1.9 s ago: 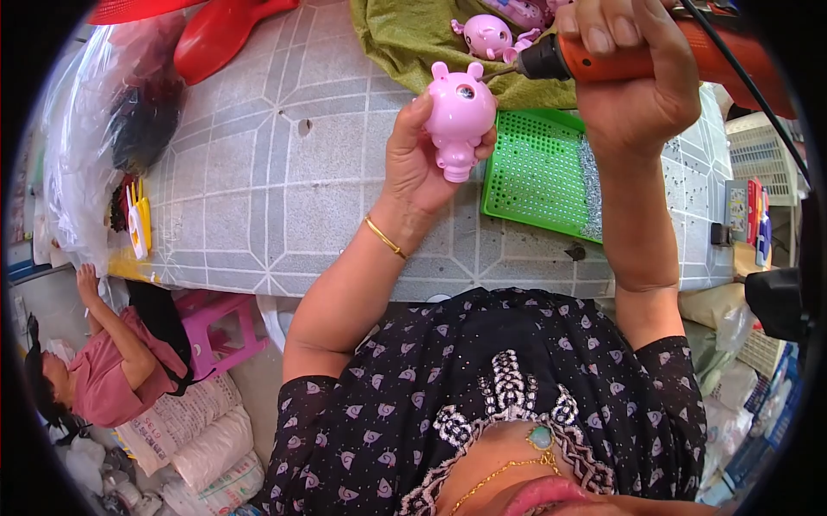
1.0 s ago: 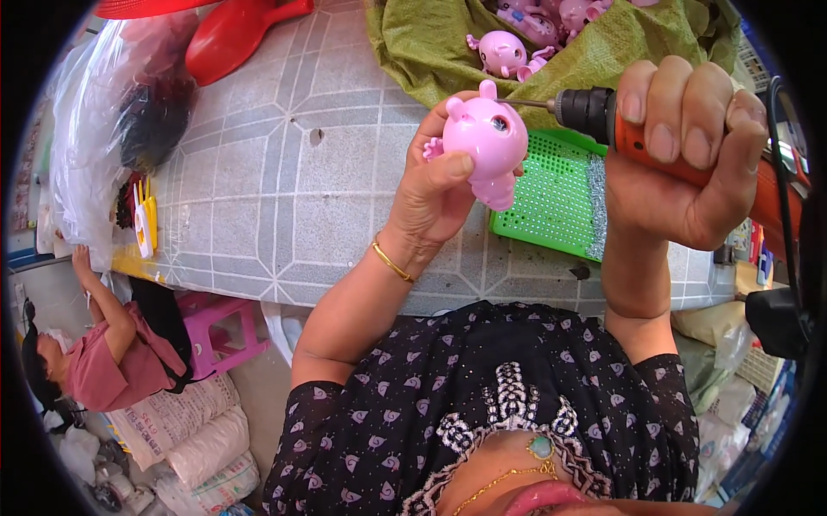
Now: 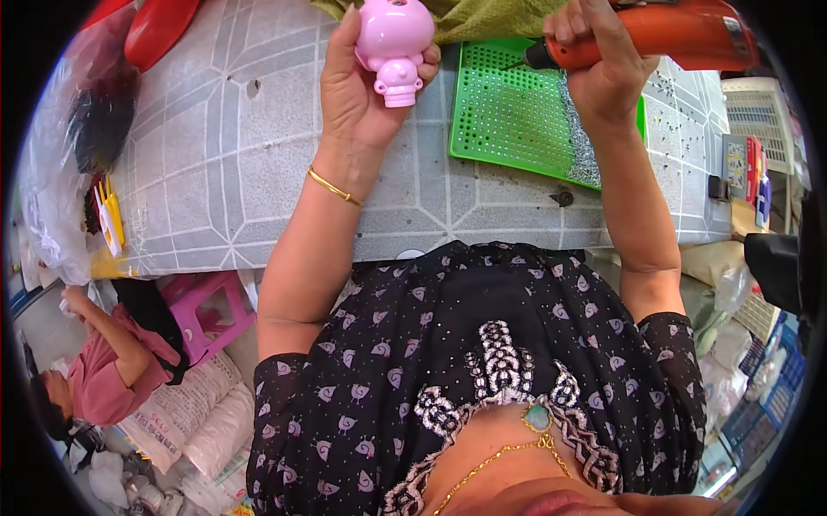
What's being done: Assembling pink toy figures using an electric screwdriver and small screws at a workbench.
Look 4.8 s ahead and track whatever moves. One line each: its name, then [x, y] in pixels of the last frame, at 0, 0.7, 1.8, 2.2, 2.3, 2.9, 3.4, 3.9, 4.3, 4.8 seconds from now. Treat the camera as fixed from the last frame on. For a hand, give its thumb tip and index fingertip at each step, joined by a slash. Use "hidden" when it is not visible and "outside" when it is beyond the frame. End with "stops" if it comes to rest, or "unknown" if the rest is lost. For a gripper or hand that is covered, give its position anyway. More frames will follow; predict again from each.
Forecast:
pink toy figure: [395, 44] [390, 48] [411, 43] [427, 48] [428, 49] [430, 51] [432, 52] [439, 55] [441, 55] [447, 58]
orange electric screwdriver: [640, 37] [612, 34] [670, 3] outside outside outside outside outside outside [639, 3]
left hand: [335, 16]/[405, 10] [332, 12]/outside [377, 20]/[414, 14] [411, 34]/[435, 15] [413, 34]/[437, 15] unknown
right hand: [627, 10]/outside outside unknown

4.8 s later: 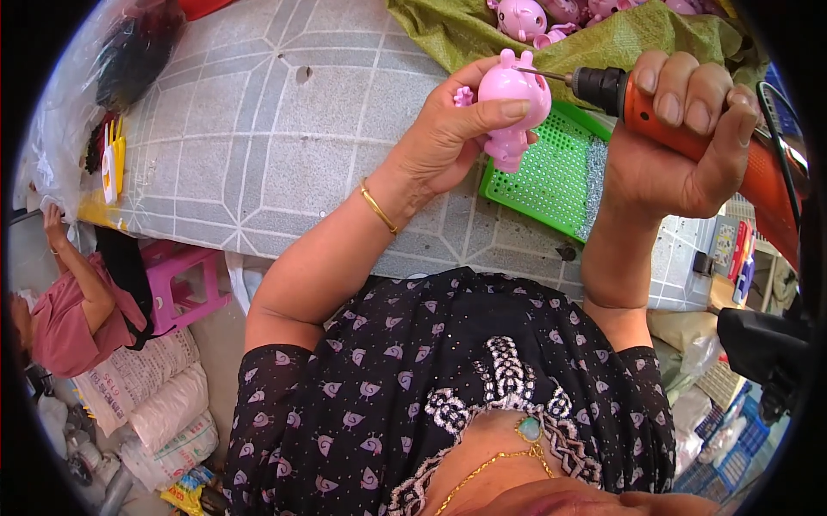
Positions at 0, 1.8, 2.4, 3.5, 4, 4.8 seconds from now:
pink toy figure: [512, 108] [523, 123] [487, 95] hidden hidden hidden
orange electric screwdriver: [695, 128] [714, 142] [714, 137] [704, 137] [711, 153] hidden
left hand: [524, 105]/[526, 65] [528, 128]/[542, 77] [518, 110]/[499, 74] [513, 102]/[518, 100] [483, 78]/[521, 83] [492, 82]/[532, 89]
right hand: [752, 128]/[735, 121] [785, 171]/[762, 144] [781, 154]/[764, 136] [774, 147]/[755, 127] [790, 186]/[774, 164] unknown

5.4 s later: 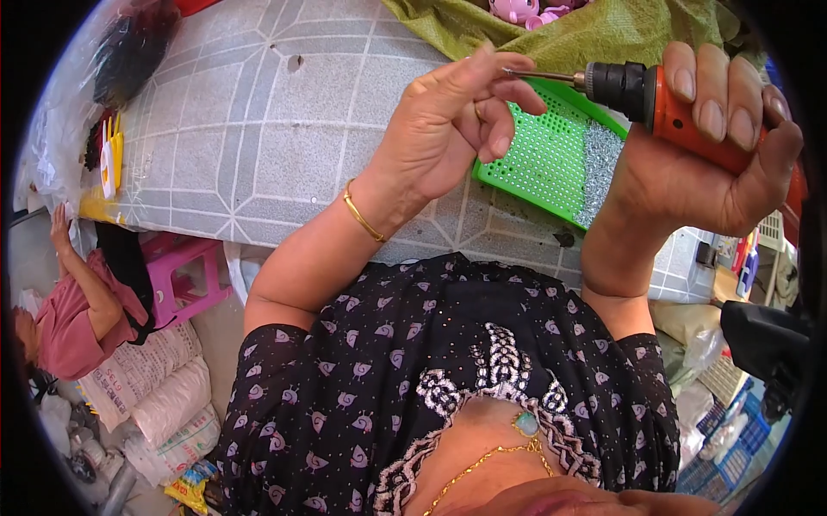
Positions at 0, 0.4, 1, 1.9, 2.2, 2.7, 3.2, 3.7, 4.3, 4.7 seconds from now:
pink toy figure: hidden [478, 100] [446, 67] [464, 76] [494, 94] [515, 123] [504, 110] [468, 62] [494, 76] [461, 75]
orange electric screwdriver: hidden [704, 112] [712, 117] [720, 115] [721, 110] [712, 104] [713, 104] [718, 103] [724, 109] [720, 103]
left hand: [477, 53]/[525, 64] [503, 126]/[479, 43] [435, 31]/[457, 31] [403, 19]/[493, 33] [446, 27]/[523, 60] [484, 52]/[547, 89] [456, 33]/[528, 57] [401, 25]/[480, 27] [444, 32]/[506, 42] [403, 35]/[481, 43]

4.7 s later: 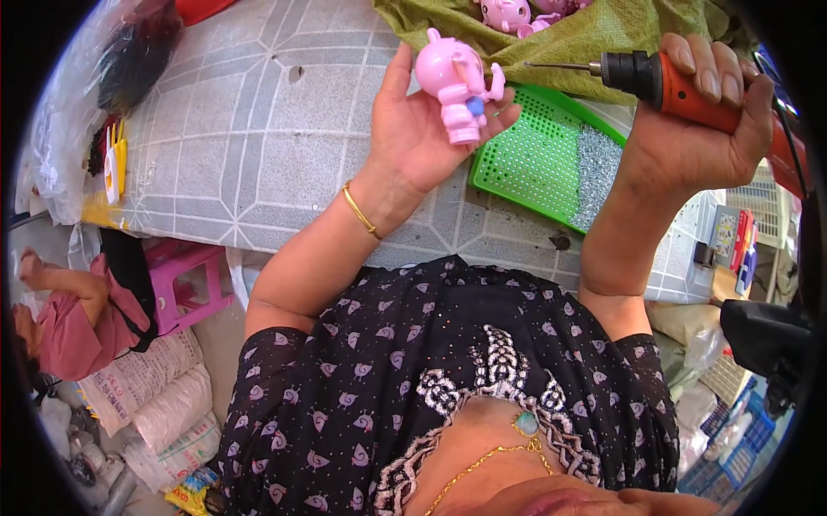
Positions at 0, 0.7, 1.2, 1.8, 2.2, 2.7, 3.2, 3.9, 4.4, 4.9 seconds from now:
pink toy figure: [455, 85] [500, 115] [506, 111] [500, 108] [496, 105] [484, 98] [478, 97] [444, 76] [396, 67] [401, 69]
orange electric screwdriver: [706, 101] [719, 107] [696, 96] [688, 92] [687, 97] [669, 126] [644, 136] [674, 117] [637, 109] [633, 107]
left hand: [399, 47]/[474, 53] [524, 125]/[503, 64] [550, 154]/[517, 71] [532, 149]/[502, 67] [530, 141]/[496, 65] [523, 128]/[482, 58] [517, 122]/[479, 61] [408, 32]/[440, 32] [343, 17]/[398, 13] [354, 17]/[403, 16]
right hand: [765, 97]/[753, 93] [776, 119]/[764, 106] [761, 97]/[744, 83] [755, 91]/[740, 82] [757, 99]/[739, 83] [755, 130]/[718, 132] [714, 139]/[677, 158] [698, 108]/[690, 93] [611, 65]/[624, 63] [604, 67]/[618, 67]

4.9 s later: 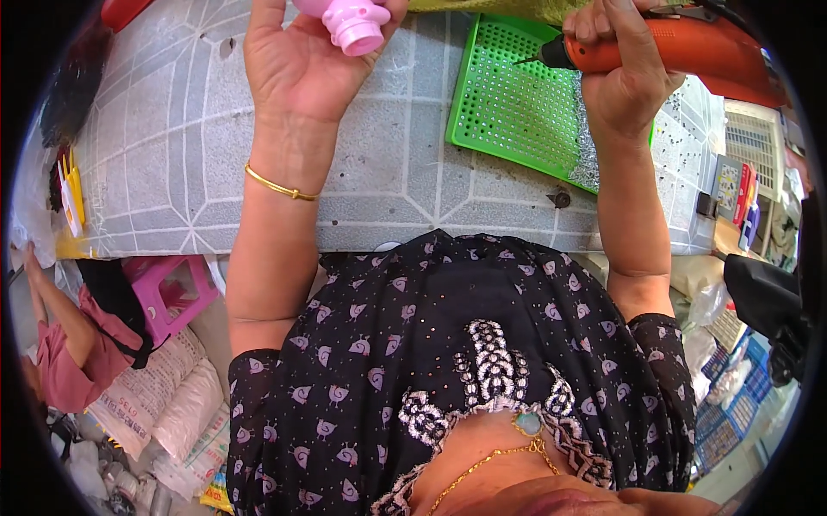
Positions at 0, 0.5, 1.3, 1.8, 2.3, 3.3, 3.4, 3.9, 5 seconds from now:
pink toy figure: [345, 13] [404, 12] [418, 17] [417, 17] [413, 18] [408, 17] [409, 18] [403, 22] [411, 24]
orange electric screwdriver: [656, 46] [688, 63] [683, 30] [661, 26] [660, 25] [642, 26] [640, 30] [630, 52] [647, 50]
right hand: outside [710, 31]/[711, 43] unknown

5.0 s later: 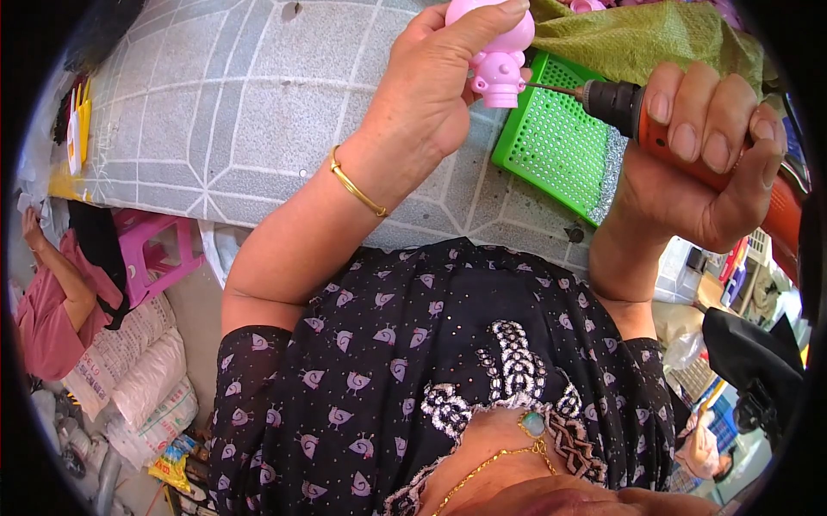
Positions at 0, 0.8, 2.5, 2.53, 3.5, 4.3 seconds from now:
pink toy figure: [496, 46] [494, 46] [496, 45] [497, 45] [452, 31] [477, 39]
orange electric screwdriver: [708, 148] [699, 148] [709, 153] [705, 152] [692, 118] [700, 124]
left hand: [506, 4]/[502, 4] [507, 3]/[499, 2] outside outside outside outside
right hand: [771, 166]/[760, 144] [761, 148]/[736, 146] [778, 170]/[771, 138] [777, 170]/[770, 137] [681, 62]/[694, 64] [708, 84]/[708, 90]

